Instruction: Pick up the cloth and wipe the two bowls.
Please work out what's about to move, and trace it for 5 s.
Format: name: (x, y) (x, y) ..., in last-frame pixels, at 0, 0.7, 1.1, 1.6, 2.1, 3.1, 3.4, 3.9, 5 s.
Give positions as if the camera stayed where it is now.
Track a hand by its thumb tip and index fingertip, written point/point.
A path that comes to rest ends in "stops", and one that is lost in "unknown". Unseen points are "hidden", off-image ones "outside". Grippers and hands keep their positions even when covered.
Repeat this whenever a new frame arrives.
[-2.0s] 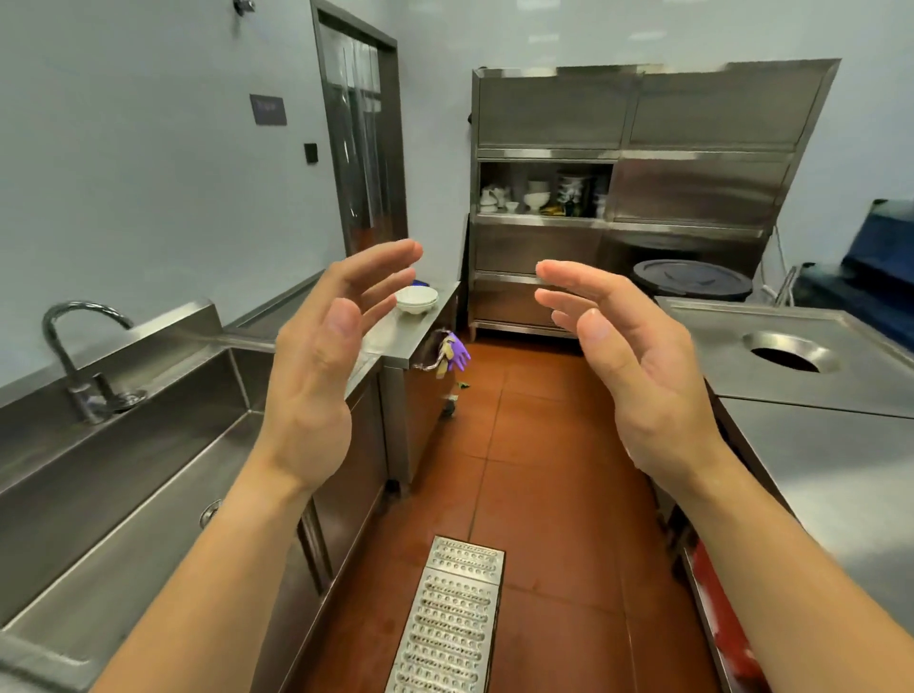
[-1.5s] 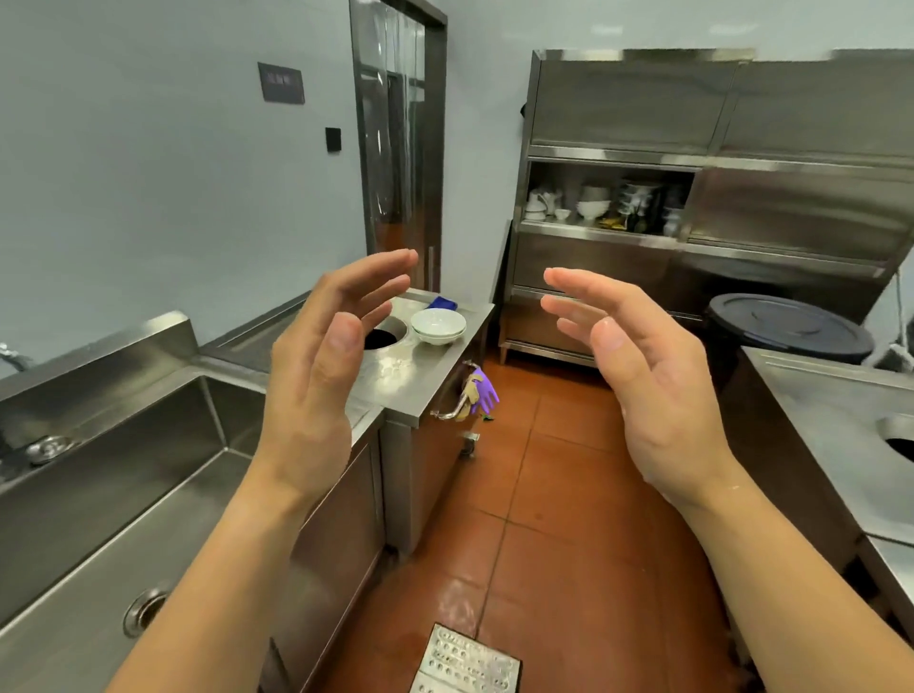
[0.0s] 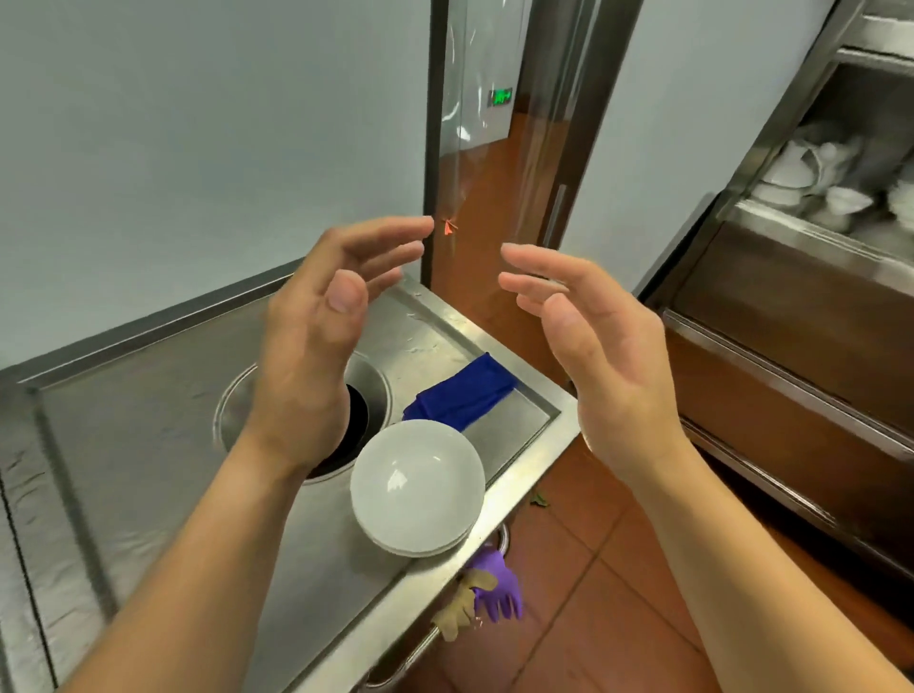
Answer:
blue cloth: (461, 393) (461, 393) (456, 397) (446, 365) (426, 417) (373, 345) (343, 379) (329, 375) (466, 313)
white bowl: (417, 484) (417, 484) (417, 484) (423, 485) (422, 486) (371, 400) (360, 381) (366, 374) (497, 341)
left hand: (361, 245)/(421, 209) (402, 324)/(408, 319) (390, 320)/(396, 318) (378, 459)/(356, 444) (376, 461)/(362, 451) (341, 417)/(329, 404) (297, 408)/(325, 395) (295, 402)/(323, 387) (453, 360)/(457, 357)
right hand: (545, 292)/(509, 253) (461, 376)/(442, 359) (461, 392)/(460, 387) (429, 358)/(432, 350) (416, 413)/(417, 402) (388, 366)/(366, 334) (345, 411)/(326, 406) (314, 387)/(308, 389) (461, 340)/(466, 326)

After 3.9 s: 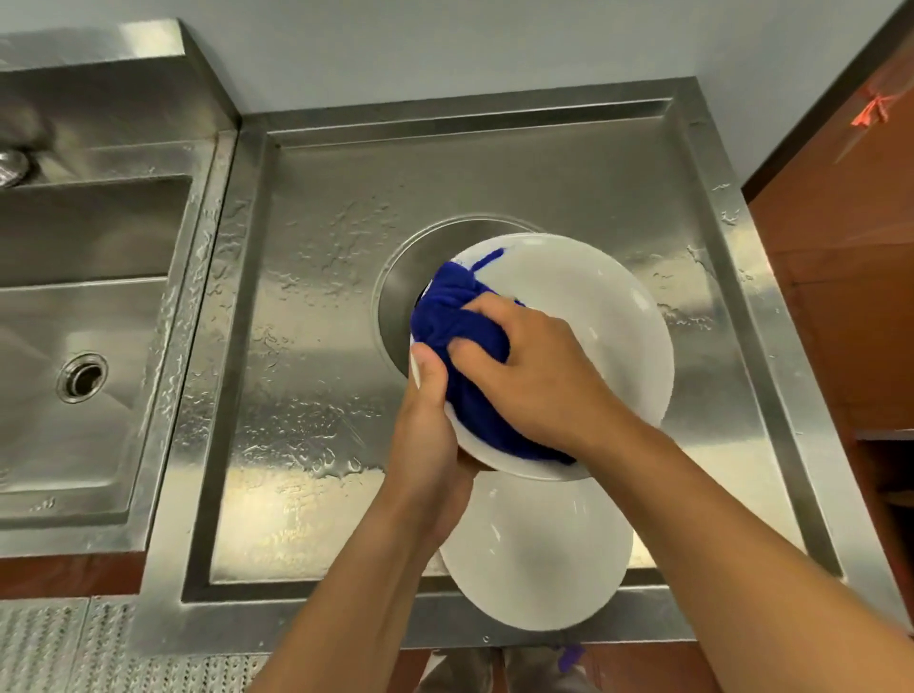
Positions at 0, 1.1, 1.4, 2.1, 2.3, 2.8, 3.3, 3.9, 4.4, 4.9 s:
blue cloth: (468, 350) (840, 358) (793, 405) (771, 402) (777, 376) (601, 388) (570, 431) (457, 314) (522, 268) (552, 247)
white bowl: (544, 356) (815, 441) (773, 453) (698, 429) (704, 434) (725, 429) stops
white bowl: (536, 543) (536, 543) (536, 543) (536, 543) (536, 543) (536, 543) (528, 512) (498, 347) (523, 339) (536, 340)
left hand: (421, 339)/(479, 327) (714, 420)/(723, 399) (694, 448)/(697, 422) (671, 436)/(660, 420) (683, 470)/(665, 432) (478, 367)/(479, 346) (473, 457)/(477, 452) (411, 339)/(451, 326) (409, 320)/(462, 307) (405, 324)/(478, 308)
right hand: (453, 337)/(446, 331) (757, 376)/(791, 358) (731, 416)/(753, 400) (734, 372)/(756, 372) (730, 338)/(752, 341) (595, 342)/(610, 344) (579, 381)/(593, 382) (455, 333)/(443, 284) (471, 289)/(476, 250) (492, 264)/(519, 240)

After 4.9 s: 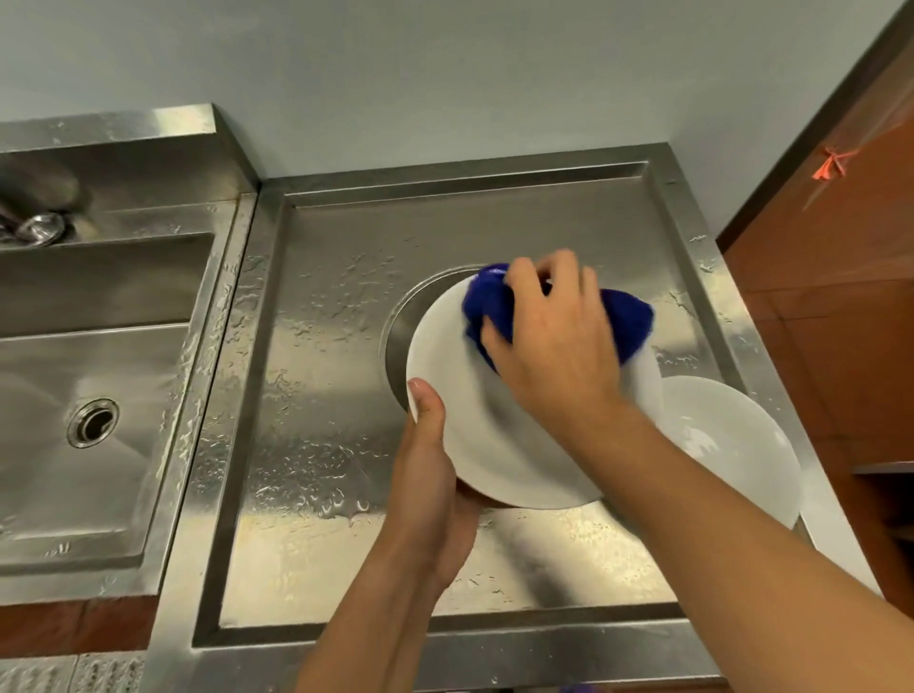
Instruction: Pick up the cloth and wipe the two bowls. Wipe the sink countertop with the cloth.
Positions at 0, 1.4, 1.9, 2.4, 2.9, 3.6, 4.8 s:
blue cloth: (543, 307) (759, 278) outside (843, 408) (772, 385) (545, 415) (279, 462)
white bowl: (531, 387) (623, 422) (729, 429) (727, 456) (717, 462) (702, 462) hidden
left hand: (418, 373)/(481, 357) (508, 380)/(526, 369) (624, 391)/(640, 375) (647, 407)/(655, 407) (640, 419)/(635, 395) (393, 342)/(433, 319) (128, 407)/(197, 384)
right hand: (491, 317)/(514, 296) (781, 236)/(804, 243) outside (877, 365)/(869, 370) (822, 345)/(797, 342) (564, 361)/(569, 355) (230, 480)/(261, 438)

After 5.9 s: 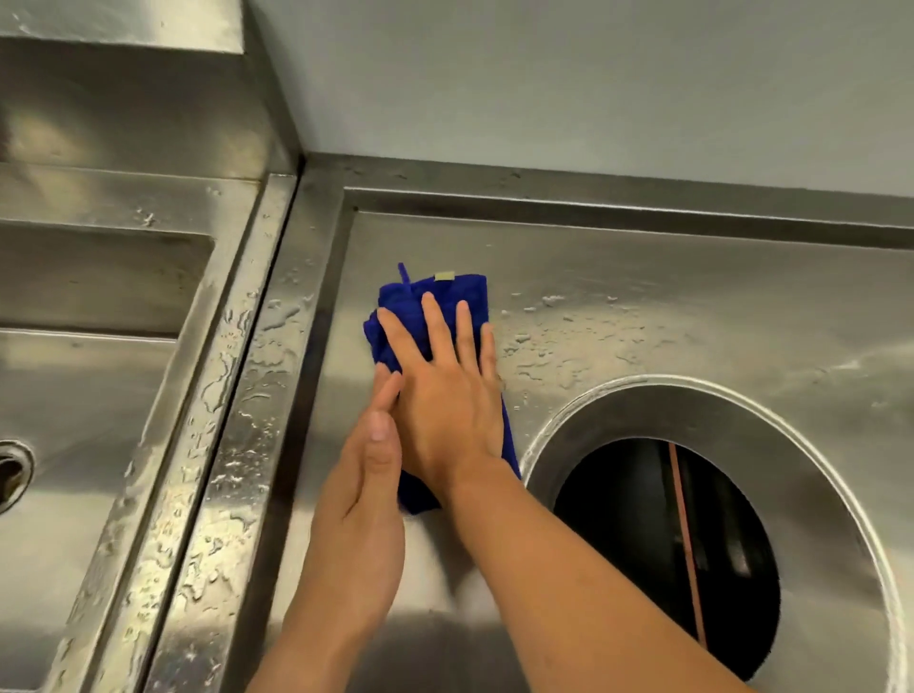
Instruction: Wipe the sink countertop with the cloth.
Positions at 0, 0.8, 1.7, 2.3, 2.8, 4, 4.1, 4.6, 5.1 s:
blue cloth: (436, 357) (844, 317) (815, 320) (538, 306) (337, 415) outside outside outside outside
left hand: (371, 433)/(398, 361) outside/(880, 313) unknown
right hand: (386, 371)/(389, 306) (809, 324)/(827, 279) (792, 286)/(805, 247) (498, 280)/(508, 231) (325, 360)/(319, 325) outside (554, 683)/(529, 618) (720, 650)/(755, 576) outside

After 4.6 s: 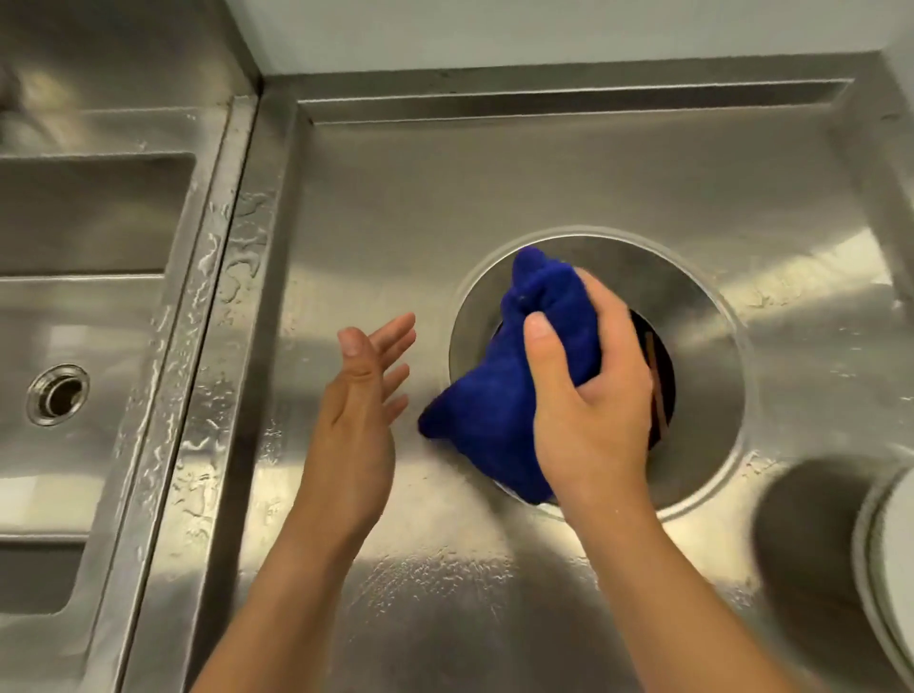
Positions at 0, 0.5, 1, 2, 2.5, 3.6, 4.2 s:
blue cloth: (514, 383) (158, 449) (225, 355) (296, 168) (373, 164) (808, 218) (745, 204)
left hand: (342, 333)/(412, 307) (150, 444)/(158, 414) (196, 342)/(218, 329) (258, 111)/(273, 122) (353, 103)/(364, 99) (827, 139)/(836, 160) (752, 120)/(756, 133)
right hand: (537, 320)/(560, 272) (155, 447)/(157, 371) (222, 350)/(210, 316) (277, 114)/(278, 96) (371, 116)/(364, 76) (846, 155)/(850, 125) (764, 135)/(763, 108)

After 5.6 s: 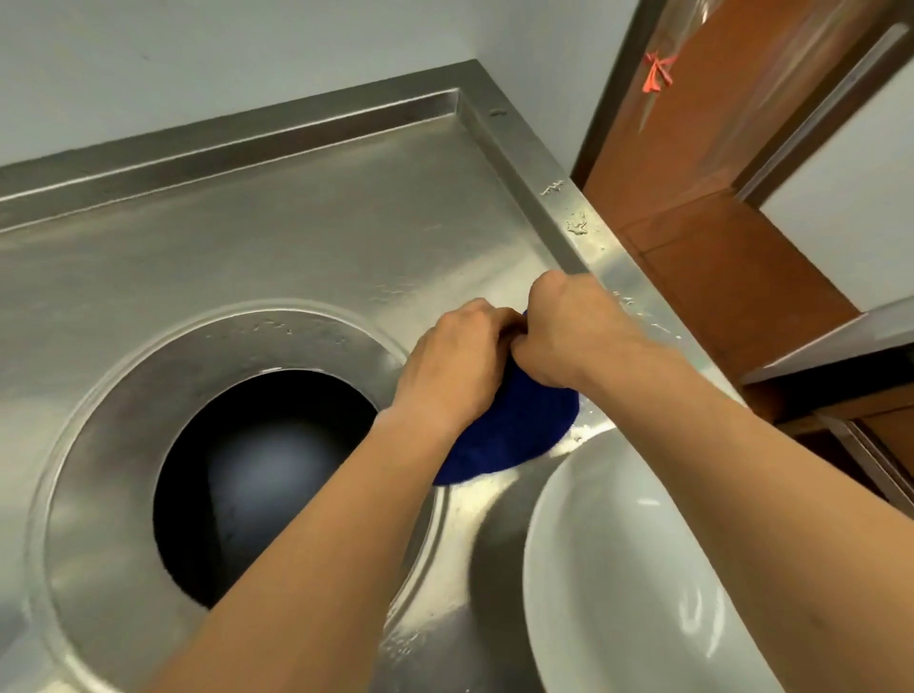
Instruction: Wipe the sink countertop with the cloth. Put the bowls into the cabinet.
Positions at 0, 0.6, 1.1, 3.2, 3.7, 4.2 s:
blue cloth: (511, 412) outside outside hidden hidden hidden
left hand: (497, 332)/(524, 339) (298, 626)/(314, 650) outside (570, 537)/(599, 463) unknown
right hand: (528, 337)/(549, 328) (282, 650)/(296, 651) outside (841, 590)/(853, 535) unknown

